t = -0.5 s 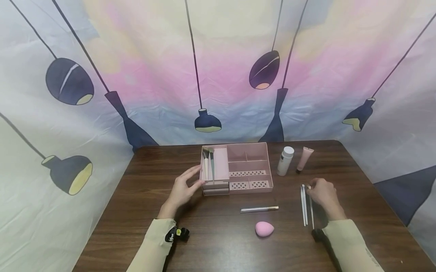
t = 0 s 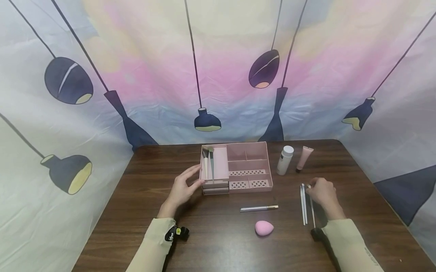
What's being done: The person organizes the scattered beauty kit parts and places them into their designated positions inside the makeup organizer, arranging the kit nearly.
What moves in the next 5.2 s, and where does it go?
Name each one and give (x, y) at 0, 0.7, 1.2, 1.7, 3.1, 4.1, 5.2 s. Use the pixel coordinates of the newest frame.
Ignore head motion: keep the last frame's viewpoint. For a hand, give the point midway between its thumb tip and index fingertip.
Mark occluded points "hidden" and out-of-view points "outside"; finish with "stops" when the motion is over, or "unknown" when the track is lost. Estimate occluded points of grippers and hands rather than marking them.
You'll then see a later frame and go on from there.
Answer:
thin cream-white makeup brush: (312, 206) (310, 201) (298, 194) (284, 184) (253, 168) (234, 163) (225, 163)
right hand: (306, 188) (301, 180) (288, 172) (272, 163) (240, 146) (222, 141) (220, 143)

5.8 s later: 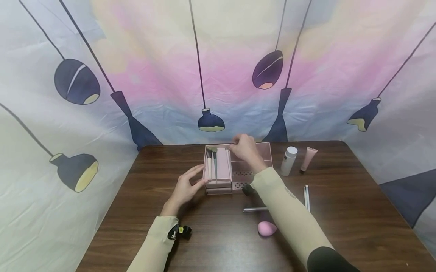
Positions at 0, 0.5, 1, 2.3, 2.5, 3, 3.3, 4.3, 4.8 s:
right hand: (227, 142) (231, 142) (243, 145) (275, 159) (278, 160) (289, 165) (293, 168) (305, 182) (305, 186)

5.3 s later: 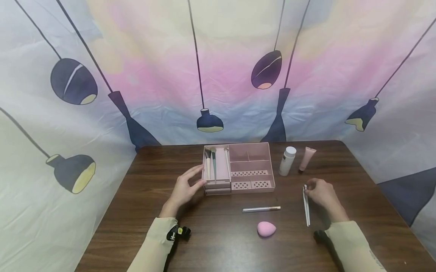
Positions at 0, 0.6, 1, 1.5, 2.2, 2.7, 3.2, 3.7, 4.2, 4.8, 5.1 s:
thin white makeup brush with white tip: (307, 205) (307, 205) (311, 206) (313, 206) (310, 201) (302, 193) (288, 183) (276, 177) (266, 171) (252, 166) (244, 163)
right hand: (303, 189) (301, 189) (301, 189) (302, 189) (297, 180) (290, 172) (277, 163) (265, 156) (254, 151) (239, 145) (232, 143)

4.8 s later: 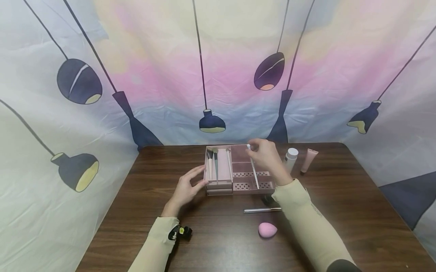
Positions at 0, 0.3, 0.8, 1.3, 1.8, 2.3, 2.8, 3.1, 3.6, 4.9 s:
thin white makeup brush with white tip: (253, 167) (246, 164) (238, 163) (231, 162) (226, 164) stops
right hand: (241, 146) (234, 143) (226, 143) (221, 145) (220, 146) (221, 145) (224, 145) (230, 146) (242, 148) (269, 158)

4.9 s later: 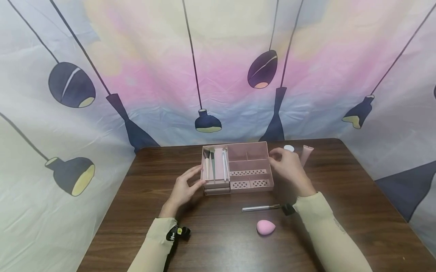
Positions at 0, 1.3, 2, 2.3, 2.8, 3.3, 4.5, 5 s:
thin white makeup brush with dark tip: (308, 203) (308, 203) (308, 203) (308, 203) (308, 203) (309, 205) (302, 201) (290, 194)
right hand: (265, 156) (284, 167) (295, 177) (299, 181) (299, 184) (299, 187) (292, 182) (280, 173)

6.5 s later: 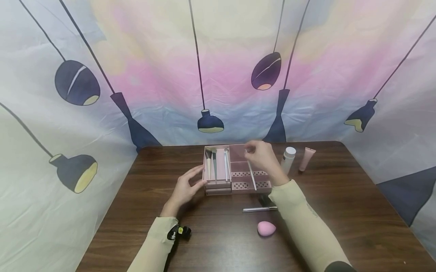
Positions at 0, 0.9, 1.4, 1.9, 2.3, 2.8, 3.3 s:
thin white makeup brush with dark tip: (251, 171) (228, 162) (222, 163) stops
right hand: (239, 150) (217, 146) (212, 145) (212, 144) (214, 143) (216, 144) (222, 146)

